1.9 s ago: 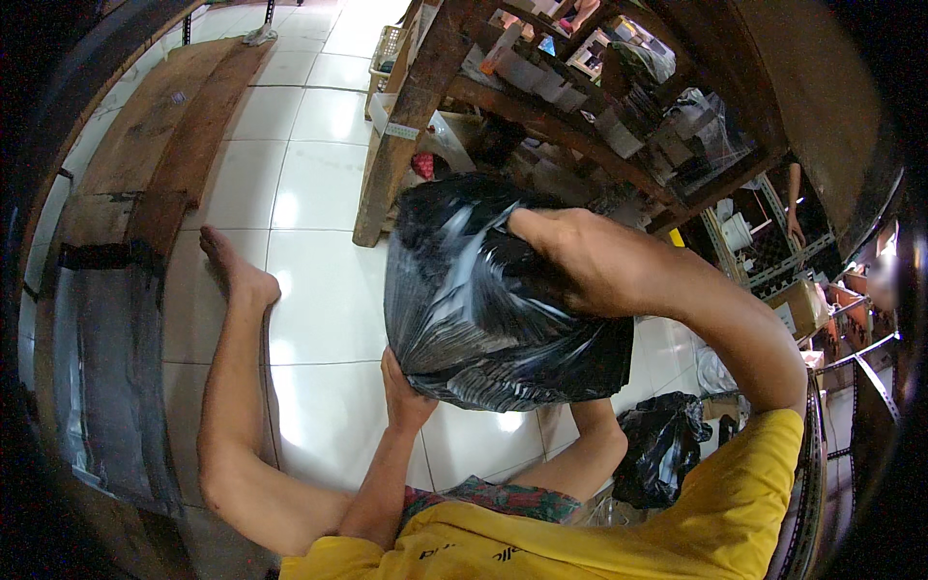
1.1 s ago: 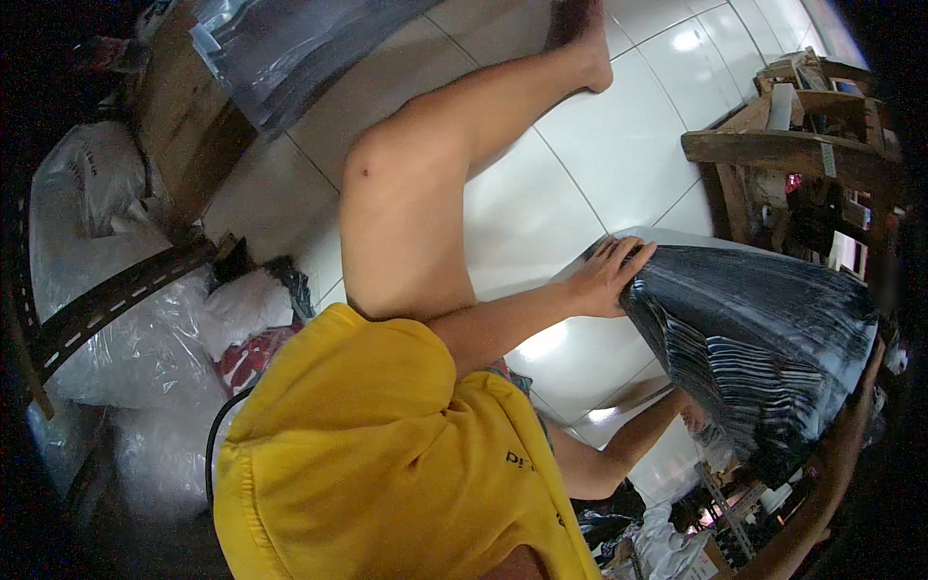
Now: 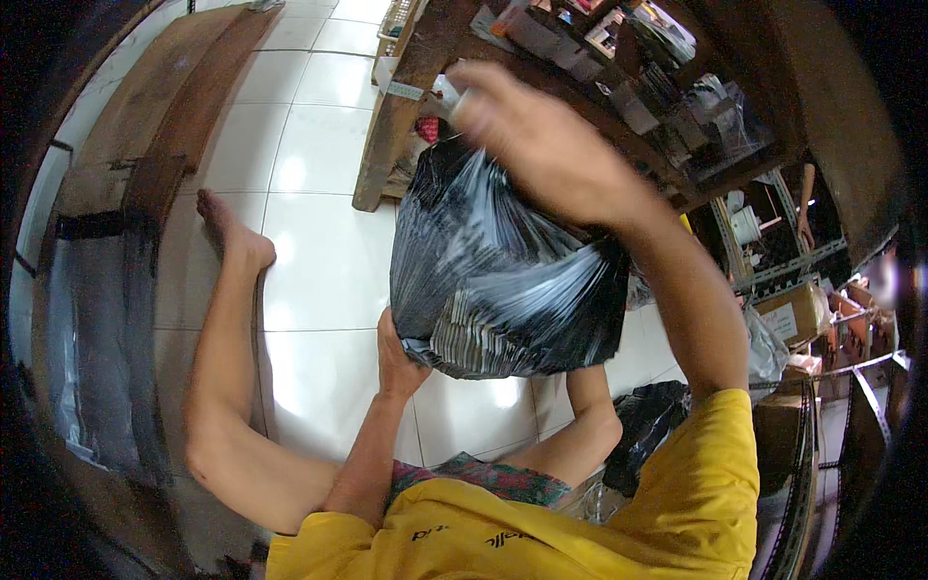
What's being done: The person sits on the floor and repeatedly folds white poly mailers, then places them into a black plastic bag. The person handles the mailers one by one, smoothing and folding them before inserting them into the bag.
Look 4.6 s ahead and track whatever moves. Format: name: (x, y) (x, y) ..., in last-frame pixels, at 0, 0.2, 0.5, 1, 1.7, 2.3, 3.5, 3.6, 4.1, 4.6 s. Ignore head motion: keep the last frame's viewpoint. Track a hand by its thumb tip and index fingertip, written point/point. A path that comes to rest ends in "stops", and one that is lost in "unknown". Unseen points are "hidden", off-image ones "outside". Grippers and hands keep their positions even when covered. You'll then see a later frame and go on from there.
stack of white poly mailers with black flaps: (500, 268) (510, 256) (499, 251) (485, 252) (471, 251) (479, 239) (380, 333) (381, 333) (382, 326) (392, 324)
left hand: (440, 348)/(391, 305) (439, 345)/(389, 304) (433, 342)/(389, 304) (434, 341)/(395, 300) (433, 346)/(388, 300) (428, 340)/(389, 293) (436, 382)/(389, 353) (444, 384)/(401, 352) (470, 390)/(428, 366) (451, 393)/(406, 367)
right hand: (456, 109)/(461, 85) (553, 110)/(524, 83) (544, 153)/(546, 87) (454, 53)/(457, 36) (591, 114)/(569, 91) (569, 110)/(530, 21) (407, 369)/(412, 327) (413, 378)/(418, 326) (408, 361)/(424, 317) (454, 304)/(452, 286)

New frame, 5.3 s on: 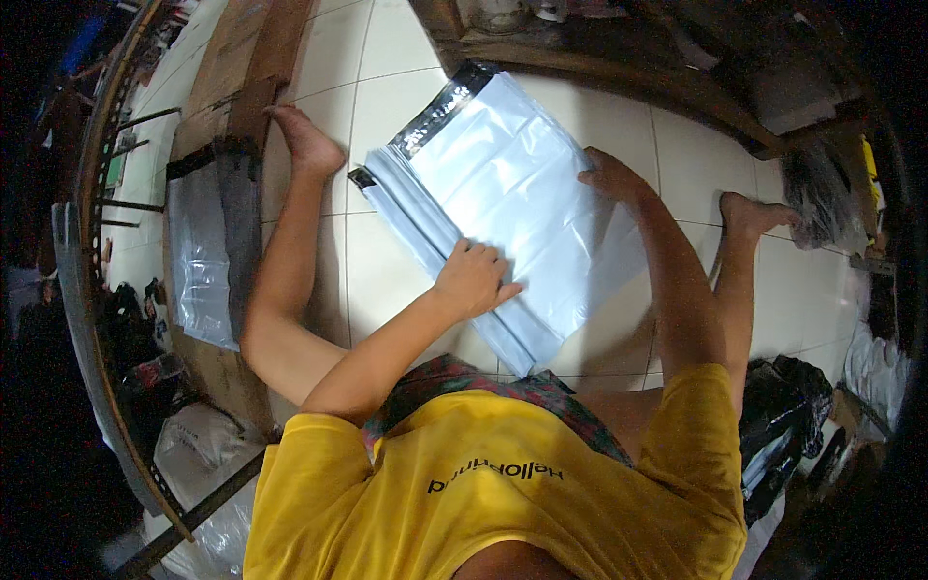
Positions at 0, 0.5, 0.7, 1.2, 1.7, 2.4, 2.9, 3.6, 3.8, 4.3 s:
stack of white poly mailers with black flaps: (500, 210) (501, 220) (501, 214) (503, 213) (512, 219) (525, 221) stops
left hand: (514, 290)/(498, 273) (435, 246)/(425, 255) (426, 236)/(417, 257) (453, 260)/(452, 256) (461, 278)/(465, 280) (366, 163)/(350, 162) (417, 161)/(409, 160) (426, 171)/(403, 150) (458, 183)/(438, 151) (526, 283)/(516, 232)
right hand: (578, 175)/(581, 158) (573, 168)/(582, 147) (576, 164)/(577, 139) (576, 153)/(567, 128) (578, 148)/(574, 140) (655, 260)/(663, 270) (630, 293)/(653, 280) (568, 304)/(609, 278) (565, 307)/(603, 282) (573, 304)/(603, 276)

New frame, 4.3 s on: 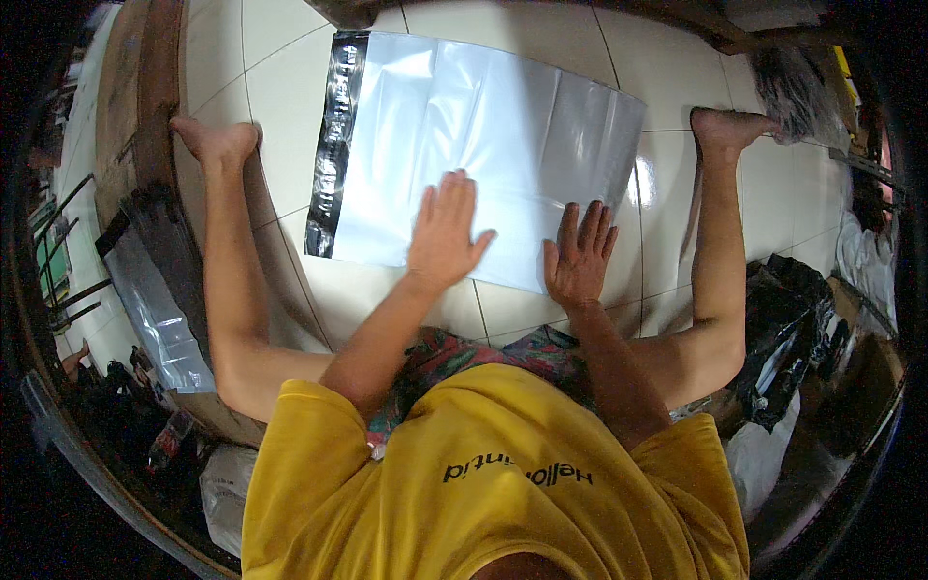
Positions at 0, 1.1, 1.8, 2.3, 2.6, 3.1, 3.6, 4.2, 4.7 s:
stack of white poly mailers with black flaps: (471, 162) (471, 162) (471, 162) (471, 162) (471, 162) (483, 156) (508, 168) (483, 180) (456, 193)
left hand: (491, 232)/(465, 180) (593, 152)/(585, 97) (445, 69)/(418, 31) (493, 145)/(464, 94) (419, 129)/(398, 85) (355, 126)/(330, 124) (376, 164)/(375, 157) (404, 185)/(403, 181) (419, 184)/(423, 182)
right hand: (548, 242)/(574, 205) (561, 142)/(593, 100) (573, 143)/(607, 103) (556, 184)/(589, 140) (589, 170)/(619, 140) (593, 185)/(608, 184) (626, 173)/(636, 163) (557, 186)/(587, 154) (501, 210)/(530, 171)

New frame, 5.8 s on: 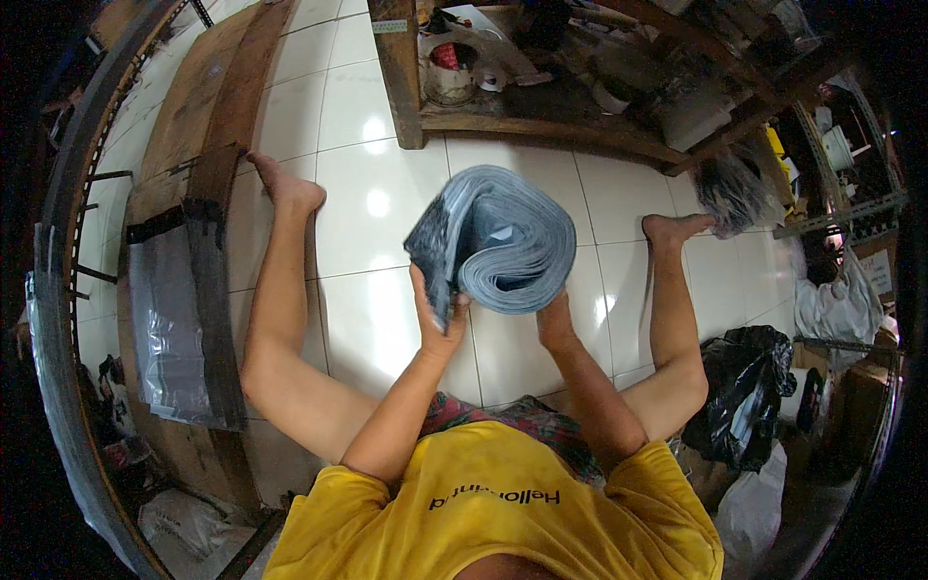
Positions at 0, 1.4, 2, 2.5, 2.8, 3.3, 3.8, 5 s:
stack of white poly mailers with black flaps: (493, 244) (518, 223) (512, 246) (517, 252) (521, 252) (523, 245) (525, 219) (518, 260)
left hand: (475, 288)/(427, 246) (463, 292)/(438, 243) (472, 315)/(436, 242) (481, 307)/(450, 236) (484, 301)/(454, 233) (470, 299)/(445, 239) (485, 284)/(465, 223) (473, 302)/(446, 234)
right hand: (537, 274)/(535, 244) (378, 343)/(355, 185) (447, 164)/(474, 53) (369, 164)/(387, 55) (380, 163)/(396, 48) (478, 178)/(486, 70) (417, 342)/(395, 204) (379, 177)/(389, 61)

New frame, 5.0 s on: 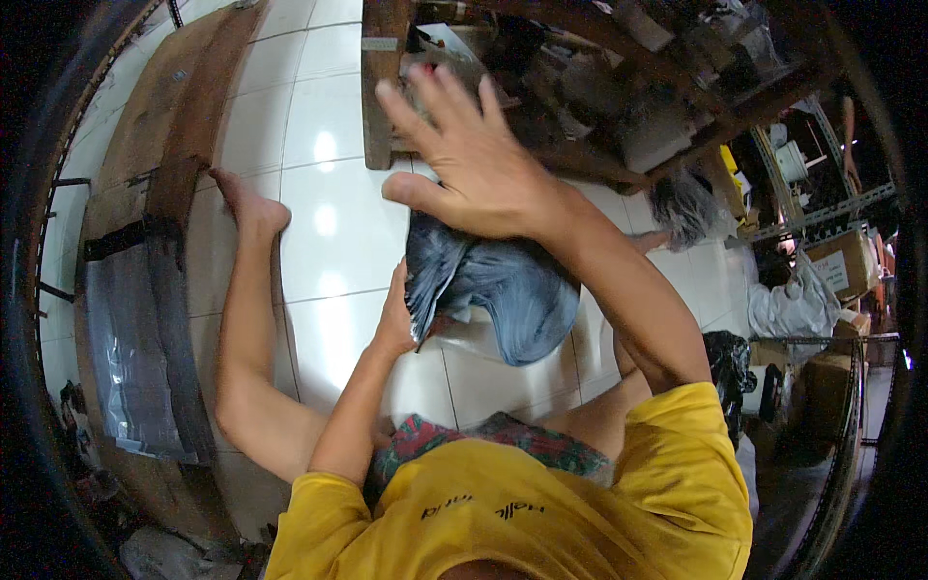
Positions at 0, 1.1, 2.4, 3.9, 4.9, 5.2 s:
stack of white poly mailers with black flaps: (490, 283) (499, 281) (491, 260) (454, 299) (483, 304) (475, 303)
left hand: (444, 324)/(416, 257) (448, 319)/(423, 256) (425, 300)/(424, 284) (393, 297)/(392, 292) (396, 298)/(392, 284) (388, 300)/(382, 290)
right hand: (379, 205)/(393, 82) (390, 199)/(399, 70) (574, 387)/(624, 282) (451, 310)/(497, 265) (574, 304)/(599, 271) (552, 301)/(584, 268)

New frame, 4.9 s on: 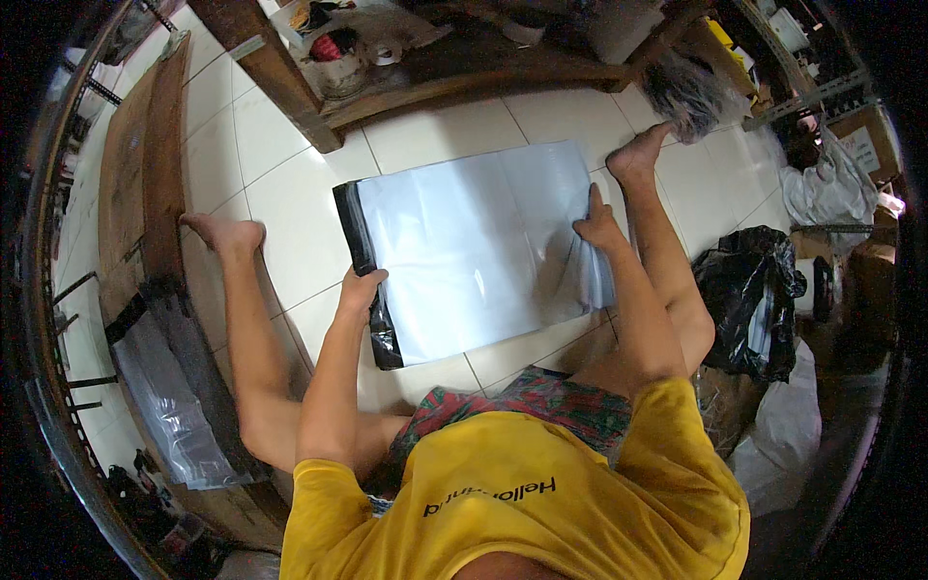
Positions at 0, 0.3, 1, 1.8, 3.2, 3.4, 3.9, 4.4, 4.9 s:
stack of white poly mailers with black flaps: (478, 251) (465, 254) (437, 264) stops
left hand: (386, 273)/(381, 260) (378, 278)/(372, 269) (345, 277)/(312, 278) (332, 287)/(305, 274) (529, 273)/(530, 236) (544, 257)/(549, 219) (531, 189)/(521, 149) (432, 296)/(399, 268) (478, 237)/(457, 210)
right hand: (581, 223)/(599, 179) (555, 226)/(580, 180) (538, 241)/(544, 232) (511, 262)/(523, 225) (514, 294)/(526, 251) (511, 301)/(520, 256) (512, 301)/(523, 256) (519, 289)/(525, 248) (490, 204)/(491, 161)

